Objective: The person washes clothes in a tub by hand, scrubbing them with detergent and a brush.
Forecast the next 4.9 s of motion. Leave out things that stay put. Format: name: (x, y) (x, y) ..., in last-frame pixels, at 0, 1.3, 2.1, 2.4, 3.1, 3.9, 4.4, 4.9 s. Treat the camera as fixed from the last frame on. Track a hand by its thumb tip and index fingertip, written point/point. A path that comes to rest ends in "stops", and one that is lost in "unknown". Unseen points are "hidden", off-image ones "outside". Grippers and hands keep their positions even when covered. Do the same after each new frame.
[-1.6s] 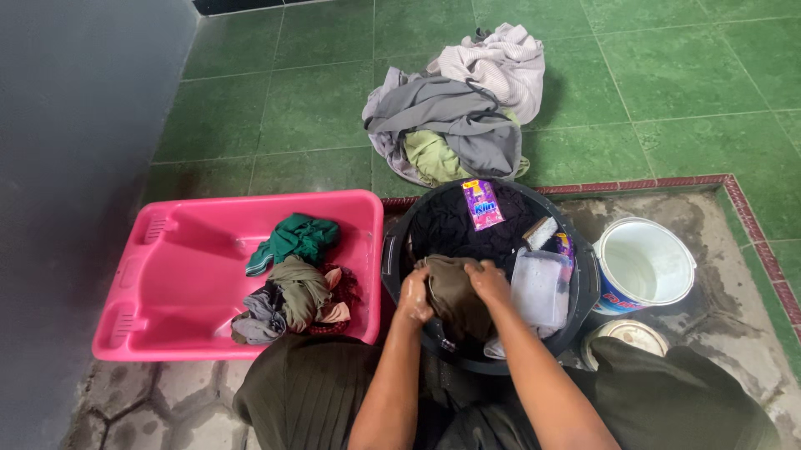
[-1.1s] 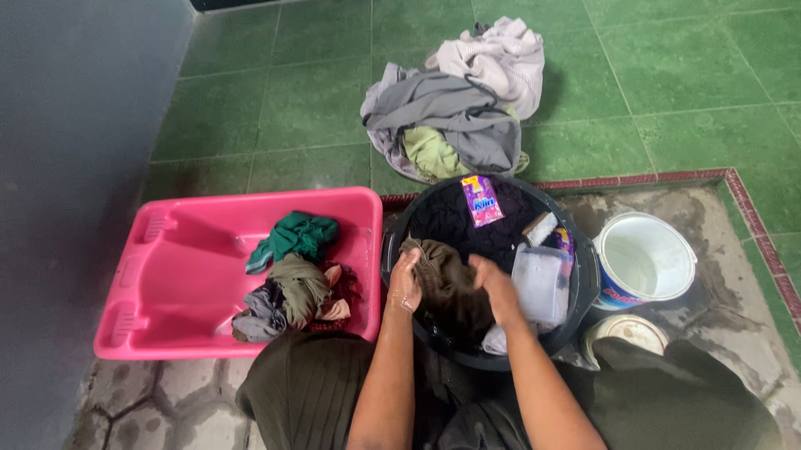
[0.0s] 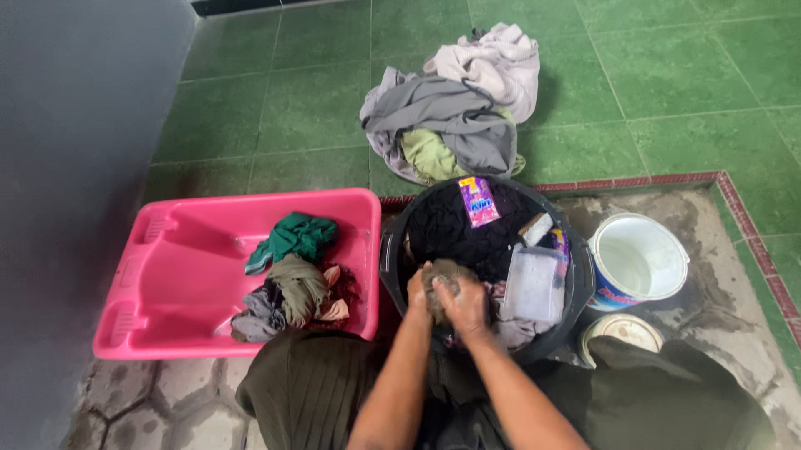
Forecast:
olive-brown garment: (447, 288) (464, 264) (451, 289) (450, 277) (444, 290) (460, 250) (436, 284) (436, 256)
left hand: (429, 263)/(434, 261) (412, 251)/(406, 242) (452, 274)/(430, 265) (445, 275)/(429, 270) (435, 265)/(420, 258) (455, 239)/(460, 227) (435, 259)/(447, 261) (453, 271)/(448, 266)
right hand: (445, 277)/(450, 269) (497, 249)/(492, 231) (459, 304)/(469, 285) (454, 292)/(463, 285) (449, 283)/(461, 277) (449, 248)/(482, 189) (434, 291)/(441, 270) (468, 275)/(486, 267)

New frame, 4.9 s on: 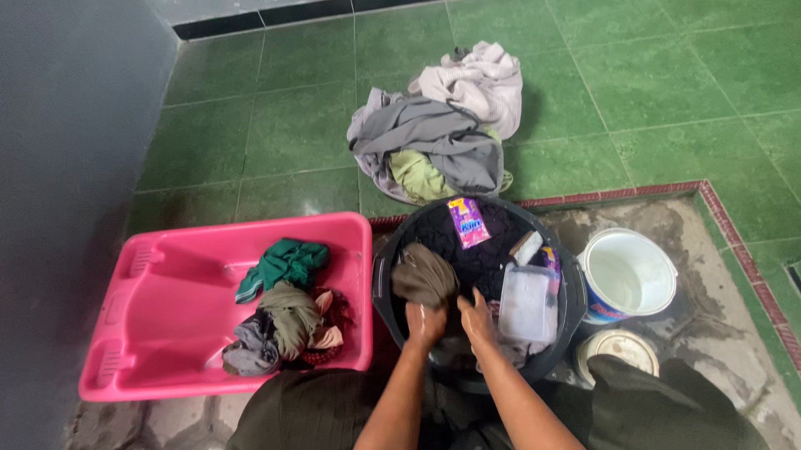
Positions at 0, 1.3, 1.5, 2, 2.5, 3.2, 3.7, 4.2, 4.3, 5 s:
olive-brown garment: (427, 281) (451, 312) (453, 309) (451, 308) (449, 319) (434, 302) (437, 311) (446, 324) (446, 321) (442, 315)
left hand: (445, 296)/(440, 291) (452, 295)/(442, 285) (452, 296)/(444, 287) (447, 291)/(441, 281) (436, 287)/(443, 288) (406, 261)/(424, 265) (422, 276)/(426, 268) (436, 282)/(441, 280) (433, 278)/(439, 275) (428, 290)/(440, 294)
right hand: (460, 299)/(477, 289) (514, 287)/(513, 283) (520, 294)/(532, 282) (515, 278)/(510, 283) (440, 270)/(442, 277) (461, 304)/(449, 302) (431, 276)/(432, 253) (438, 274)/(441, 254) (438, 281)/(441, 260) (452, 276)/(452, 281)

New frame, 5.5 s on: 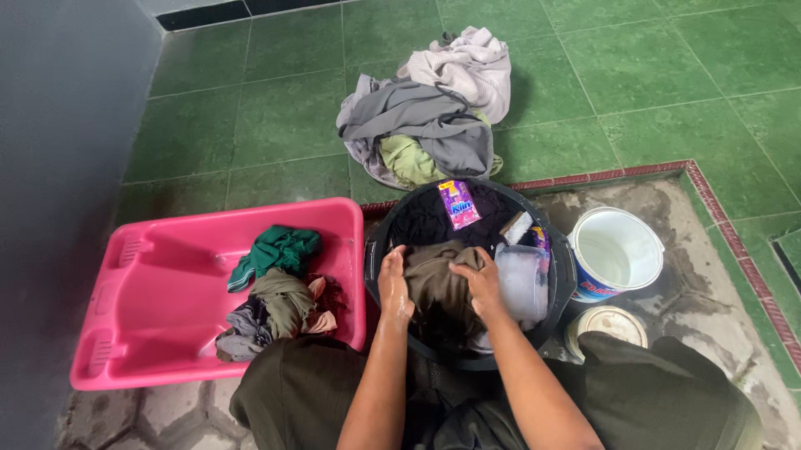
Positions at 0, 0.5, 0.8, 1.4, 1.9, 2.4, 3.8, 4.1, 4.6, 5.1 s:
olive-brown garment: (439, 285) (444, 291) (436, 299) (453, 283) (432, 293) (436, 298) (422, 276) (437, 280) (443, 290) (431, 299)
left hand: (396, 255)/(406, 250) (412, 260)/(431, 269) (412, 261)/(425, 274) (414, 263)/(422, 264) (414, 289)/(429, 287) (418, 279)/(434, 280) (442, 289)/(434, 279) (412, 271)/(425, 276) (423, 278)/(427, 269) (420, 262)/(430, 265)
right hand: (446, 271)/(457, 252) (446, 254)/(453, 250) (438, 267)/(444, 271) (450, 253)/(459, 234) (438, 266)/(446, 253) (450, 271)/(457, 248) (448, 263)/(456, 252) (452, 257)/(450, 248) (464, 254)/(464, 251) (433, 282)/(435, 269)

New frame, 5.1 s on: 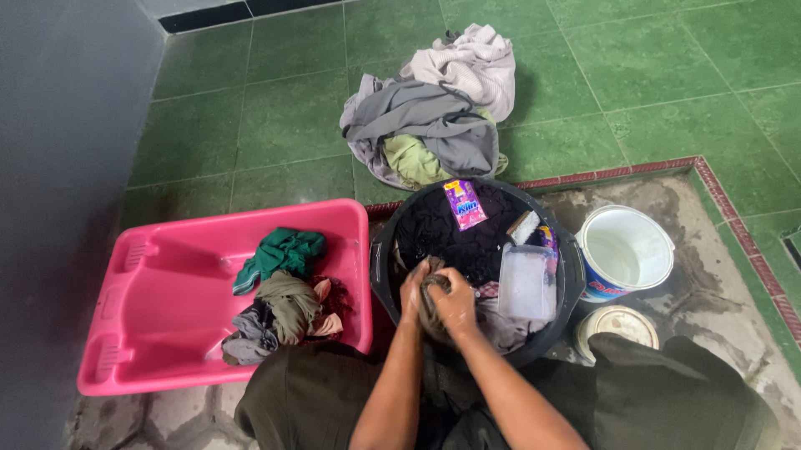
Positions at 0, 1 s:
right hand: (436, 283)/(439, 271) (453, 253)/(458, 262)

